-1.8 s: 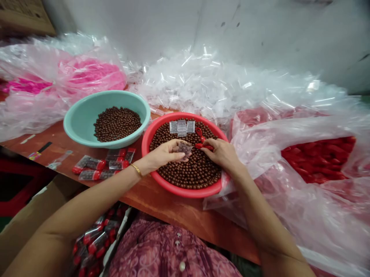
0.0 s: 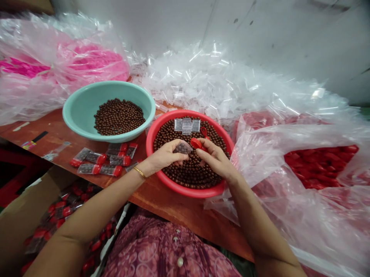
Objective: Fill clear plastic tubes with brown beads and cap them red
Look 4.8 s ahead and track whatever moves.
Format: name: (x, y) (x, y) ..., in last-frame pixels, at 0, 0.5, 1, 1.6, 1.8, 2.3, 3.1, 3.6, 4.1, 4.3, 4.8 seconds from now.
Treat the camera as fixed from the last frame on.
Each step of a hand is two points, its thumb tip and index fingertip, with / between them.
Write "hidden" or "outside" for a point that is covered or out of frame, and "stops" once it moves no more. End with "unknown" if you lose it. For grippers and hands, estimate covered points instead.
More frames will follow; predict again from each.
clear plastic tube: (183, 148) (181, 152) (181, 152) (180, 155) (182, 157) (184, 159) (179, 168) hidden hidden hidden hidden
red plastic cap: (196, 144) (187, 148) (189, 150) (186, 154) (189, 157) (190, 157) (186, 167) hidden hidden hidden hidden
clear plastic tube: (178, 125) (178, 125) (178, 125) (178, 125) (178, 125) (178, 125) (178, 125) (178, 125) (179, 122) (181, 121) (188, 134)
red plastic cap: (204, 132) (204, 132) (204, 132) (204, 132) (204, 132) (204, 132) (204, 132) (210, 129) (216, 126) stops
left hand: (190, 158)/(189, 152) (187, 158)/(183, 156) (186, 161)/(182, 158) (182, 163)/(180, 161) (185, 166)/(182, 163) (186, 166)/(183, 165) (178, 169)/(174, 168) (150, 146)/(152, 144) (182, 125)/(174, 127) (178, 124)/(175, 122) (183, 153)/(183, 157)
right hand: (195, 151)/(191, 144) (191, 155)/(184, 142) (192, 158)/(183, 144) (190, 162)/(187, 149) (193, 165)/(187, 151) (200, 154)/(189, 157) (202, 133)/(187, 137) (210, 135)/(210, 136) (215, 133)/(214, 133) stops

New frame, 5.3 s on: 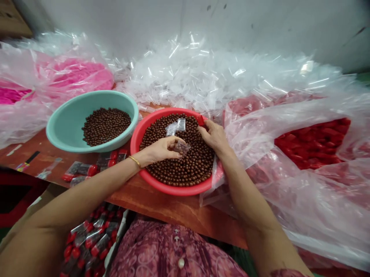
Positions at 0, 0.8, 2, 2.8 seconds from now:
clear plastic tube: (182, 148) (170, 150) (166, 149) (171, 161)
red plastic cap: (201, 121) (177, 140) (173, 143) (177, 159)
left hand: (183, 158)/(186, 146) (175, 157)/(175, 152) (172, 157)/(170, 152) (174, 169)/(170, 167)
right hand: (199, 127)/(198, 128) (179, 143)/(178, 147) (181, 149)/(171, 141) (180, 152)/(171, 149)

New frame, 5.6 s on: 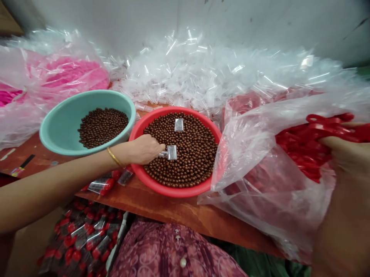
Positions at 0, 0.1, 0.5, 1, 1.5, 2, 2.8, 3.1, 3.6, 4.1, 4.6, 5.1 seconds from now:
clear plastic tube: (163, 154) (159, 162) (168, 158) (180, 152) (167, 150) (169, 152) (163, 155) (167, 157) (167, 168) (106, 165) hidden hidden
handful of red caps: (330, 128) (329, 119) (195, 122) (185, 129) stops
red plastic cap: hidden hidden hidden hidden (193, 146) (199, 144) (171, 147) (176, 152) (176, 166) (114, 159) hidden hidden
left hand: (158, 152)/(157, 155) (157, 158)/(154, 161) (172, 160)/(173, 160) (180, 161)/(184, 155) (171, 160)/(175, 148) (172, 159)/(176, 151) (171, 161)/(168, 157) (175, 166)/(171, 161) (169, 172)/(169, 168) (113, 164)/(111, 161) (173, 144)/(160, 148) (164, 145)/(163, 147)
right hand: (313, 131)/(328, 119) (304, 126)/(316, 110) (196, 129)/(194, 120) (190, 134)/(190, 122) (191, 148)/(189, 146) (193, 126)/(191, 131) (170, 155)/(165, 143) (171, 145)/(168, 149) (163, 133)/(152, 130) (194, 146)/(197, 142) (195, 142)/(197, 139) (195, 141)/(197, 137)

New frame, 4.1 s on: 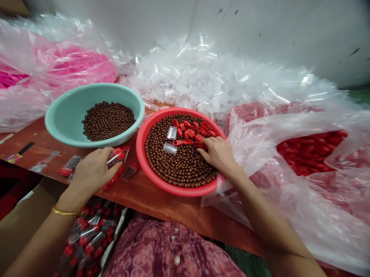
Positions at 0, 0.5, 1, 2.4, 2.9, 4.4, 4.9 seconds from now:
clear plastic tube: (113, 159) hidden hidden (110, 166) stops
clear plastic tube: (170, 148) hidden hidden (179, 153) (177, 151) (173, 149) (178, 157)
red plastic cap: (199, 144) (199, 140) (200, 138) (184, 147) (182, 145) (174, 145) (181, 157)
left hand: (120, 159)/(117, 155) (180, 144)/(166, 147) (171, 144)/(169, 146) (181, 160)/(180, 159) (179, 159)/(177, 158) (175, 161)/(174, 157) (177, 169)/(174, 167)
right hand: (200, 147)/(202, 145) (201, 144)/(202, 141) (201, 143)/(203, 139) (187, 150)/(180, 147) (190, 150)/(182, 141) (178, 156)/(170, 139) (194, 142)/(183, 138)

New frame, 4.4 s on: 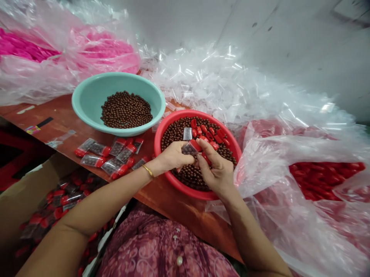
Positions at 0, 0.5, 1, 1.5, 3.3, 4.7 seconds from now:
clear plastic tube: (189, 148) (192, 158) (193, 170) (127, 154) hidden hidden
clear plastic tube: (188, 133) (188, 133) (188, 133) (188, 133) (198, 151) (196, 165)
red plastic cap: (196, 145) (200, 158) (201, 170) (132, 151) hidden hidden
red plastic cap: hidden hidden hidden (207, 146) (218, 136) (206, 166)
left hand: (193, 161)/(192, 156) (193, 169)/(190, 166) (193, 175)/(191, 172) (135, 156)/(133, 154) (203, 159)/(202, 155) (195, 172)/(191, 169)
right hand: (198, 156)/(195, 139) (218, 146)/(206, 140) (211, 134)/(192, 129) (203, 149)/(205, 146) (224, 139)/(212, 136) (221, 140)/(195, 140)

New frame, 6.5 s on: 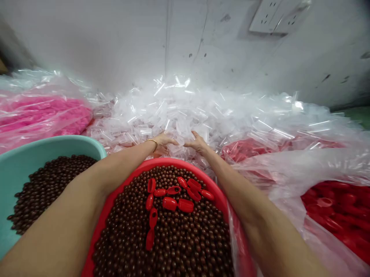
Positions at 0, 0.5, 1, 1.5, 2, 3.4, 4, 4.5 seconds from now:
handful of clear tubes: (179, 141) (162, 150) (148, 196) (151, 203) stops
clear plastic tube: hidden hidden hidden (133, 249) (130, 262) outside outside outside
red plastic cap: hidden hidden hidden (152, 233) (159, 240) (194, 232) (196, 245) (152, 266)
left hand: (183, 146)/(178, 137) (159, 169)/(159, 148) (129, 237)/(143, 215) (125, 264)/(133, 256) outside/(120, 269) outside outside outside
right hand: (181, 144)/(187, 132) (176, 158)/(165, 132) (157, 207)/(148, 174) (161, 249)/(156, 240) (167, 250)/(162, 242) (196, 244)/(195, 246) (205, 263)/(194, 253) outside

